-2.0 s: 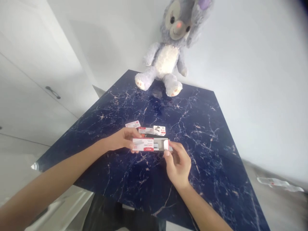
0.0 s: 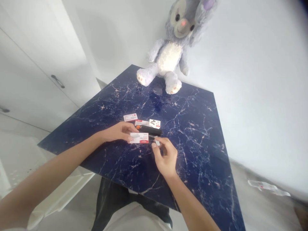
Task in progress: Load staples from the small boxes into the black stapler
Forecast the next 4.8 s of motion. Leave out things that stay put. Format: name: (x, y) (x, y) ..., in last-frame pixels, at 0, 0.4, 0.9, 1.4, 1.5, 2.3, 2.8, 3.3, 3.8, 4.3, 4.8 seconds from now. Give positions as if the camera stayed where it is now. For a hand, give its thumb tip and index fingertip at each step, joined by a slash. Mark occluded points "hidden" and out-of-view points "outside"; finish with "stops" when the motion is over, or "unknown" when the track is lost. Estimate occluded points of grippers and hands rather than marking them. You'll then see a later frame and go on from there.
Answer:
small red and white staple box: (140, 138) (135, 141) stops
longer white and red box with product picture: (148, 123) (148, 123) (148, 123) (148, 123) (148, 123) (148, 123) (148, 123) (148, 123) (148, 123) (148, 123) (151, 129)
black stapler with orange button: (149, 130) (149, 130) (152, 132) (157, 131) (157, 131) (158, 132) (157, 131) (158, 133) (157, 131) (157, 132) (159, 135)
silver strip of staples: (157, 142) (170, 135) hidden hidden hidden hidden hidden (170, 136) hidden hidden hidden
left hand: (133, 141)/(138, 136) (130, 142)/(133, 137) (141, 132)/(141, 128) (146, 135)/(145, 130) (147, 135)/(145, 130) (147, 135)/(146, 133) (147, 133)/(146, 131) (146, 133)/(146, 129) (145, 133)/(147, 125) stops
right hand: (155, 145)/(156, 140) (170, 138)/(169, 133) (166, 136)/(163, 133) (172, 135)/(169, 132) (173, 134)/(169, 131) (172, 134)/(170, 132) (177, 139)/(178, 137) (172, 137)/(170, 136) (177, 140)/(178, 131) (165, 149)/(173, 128) (165, 144)/(169, 129)

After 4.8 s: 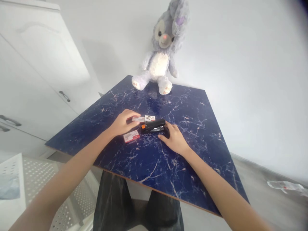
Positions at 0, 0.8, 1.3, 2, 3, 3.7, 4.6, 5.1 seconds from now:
small red and white staple box: (131, 136) (131, 136) (131, 136) (133, 129) hidden hidden hidden hidden
small red and white staple box: (131, 116) (132, 120) (140, 120) (131, 125) (150, 132) stops
longer white and red box with product picture: (144, 119) (149, 118) (149, 118) (149, 118) (151, 119) (152, 124) stops
black stapler with orange button: (154, 126) (154, 126) (153, 126) (153, 127) (158, 131) stops
left hand: (139, 123)/(141, 118) (134, 124)/(138, 117) (139, 125)/(142, 121) (130, 131)/(129, 127) (150, 130)/(153, 115) (145, 145)/(155, 116) (146, 145)/(154, 117) (146, 143)/(147, 130)
right hand: (161, 135)/(163, 120) (162, 132)/(162, 123) (162, 132)/(162, 127) (162, 132)/(162, 126) (167, 140)/(168, 126) (159, 147)/(162, 127) (159, 145)/(158, 125) (160, 146)/(158, 127)

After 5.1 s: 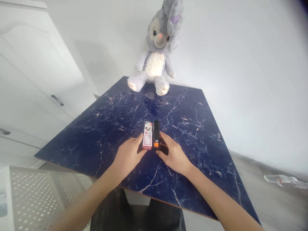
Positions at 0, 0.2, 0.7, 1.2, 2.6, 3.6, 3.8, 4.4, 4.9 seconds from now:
small red and white staple box: (148, 139) (148, 140) (148, 139) (173, 129) (204, 121) (204, 121) (204, 121) (204, 121) (201, 121)
longer white and red box with product picture: (148, 129) (148, 129) (148, 129) (172, 121) (201, 114) (201, 114) (201, 114) (201, 114) (196, 115)
black stapler with orange button: (156, 135) (157, 135) (157, 135) (181, 126) (215, 115) (215, 115) (215, 115) (215, 115) (208, 114)
left hand: (145, 149)/(146, 135) (145, 148)/(146, 135) (147, 154)/(145, 125) (174, 139)/(172, 116) (138, 118)/(137, 113) (150, 124)/(154, 121) (149, 124)/(153, 121) (147, 120)/(150, 122) (123, 106)/(126, 107)
right hand: (159, 151)/(157, 132) (160, 151)/(157, 132) (160, 150)/(158, 132) (180, 138)/(179, 123) (172, 124)/(173, 120) (164, 123)/(160, 119) (164, 123)/(161, 120) (210, 117)/(228, 110) (206, 119)/(205, 124)

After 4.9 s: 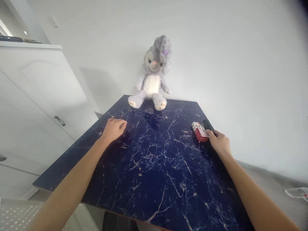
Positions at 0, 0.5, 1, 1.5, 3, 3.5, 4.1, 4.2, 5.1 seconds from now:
small red and white staple box: (202, 133) (163, 135) (123, 125) (121, 123) (117, 121) (110, 119) hidden hidden hidden
longer white and red box with product picture: (197, 127) (161, 128) (125, 120) stops
black stapler with orange button: (208, 126) (169, 128) (129, 120) (128, 119) (126, 124) (128, 124) stops
left hand: (126, 123)/(128, 123) (142, 136)/(144, 126) (128, 133)/(125, 116) (126, 127)/(121, 116) (120, 123)/(121, 119) (111, 120)/(110, 117) (110, 122)/(112, 122) (113, 122)/(115, 122) (111, 119)/(112, 115)
right hand: (207, 131)/(207, 136) (168, 132)/(169, 132) (126, 124)/(132, 124) (134, 123)/(132, 117) (141, 125)/(138, 123) (147, 126)/(139, 124) (144, 128)/(139, 125) stops

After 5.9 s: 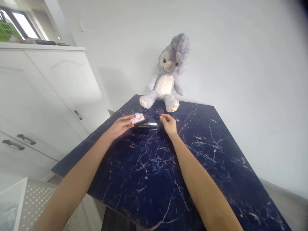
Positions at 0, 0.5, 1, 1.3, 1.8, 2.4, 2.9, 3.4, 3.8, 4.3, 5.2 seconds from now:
small red and white staple box: (138, 119) (151, 132) (149, 128) (150, 128) (149, 130) (150, 129) (151, 130) (151, 130) (149, 132) (122, 117) (123, 123)
silver strip of staples: (161, 117) (162, 124) (159, 124) (158, 125) hidden hidden hidden hidden hidden hidden hidden
left hand: (133, 121)/(135, 116) (147, 130)/(148, 127) (145, 128)/(146, 125) (145, 127)/(146, 125) (146, 128)/(147, 126) (147, 129)/(147, 127) (148, 130)/(148, 129) (150, 135)/(150, 128) (149, 137)/(150, 127) (127, 119)/(124, 117) (132, 125)/(133, 119)
right hand: (161, 117)/(161, 116) (163, 124)/(163, 121) (161, 124)/(159, 122) (161, 125)/(159, 124) (157, 128)/(155, 129) (155, 127)/(159, 127) (159, 125)/(158, 127) (156, 128)/(155, 126) (154, 131)/(153, 128) (158, 130)/(160, 122) (150, 131)/(155, 117)

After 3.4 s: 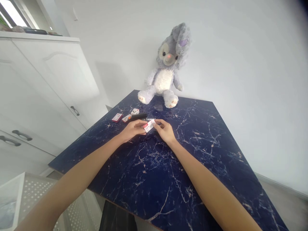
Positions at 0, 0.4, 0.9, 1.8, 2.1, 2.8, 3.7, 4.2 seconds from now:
small red and white staple box: (149, 126) (146, 128) (119, 112) (121, 118) (121, 120) hidden (123, 124) (123, 124)
left hand: (147, 130)/(148, 124) (147, 132)/(148, 122) (124, 115)/(122, 112) (129, 121)/(130, 114) (123, 122)/(127, 117) (129, 119)/(133, 114) (158, 141)/(150, 145) (122, 113)/(122, 110)
right hand: (154, 124)/(153, 121) (152, 126)/(151, 123) (156, 126)/(158, 118) (148, 127)/(153, 112) (150, 126)/(152, 116) (152, 126)/(156, 117) (162, 135)/(163, 139) (162, 134)/(162, 139)

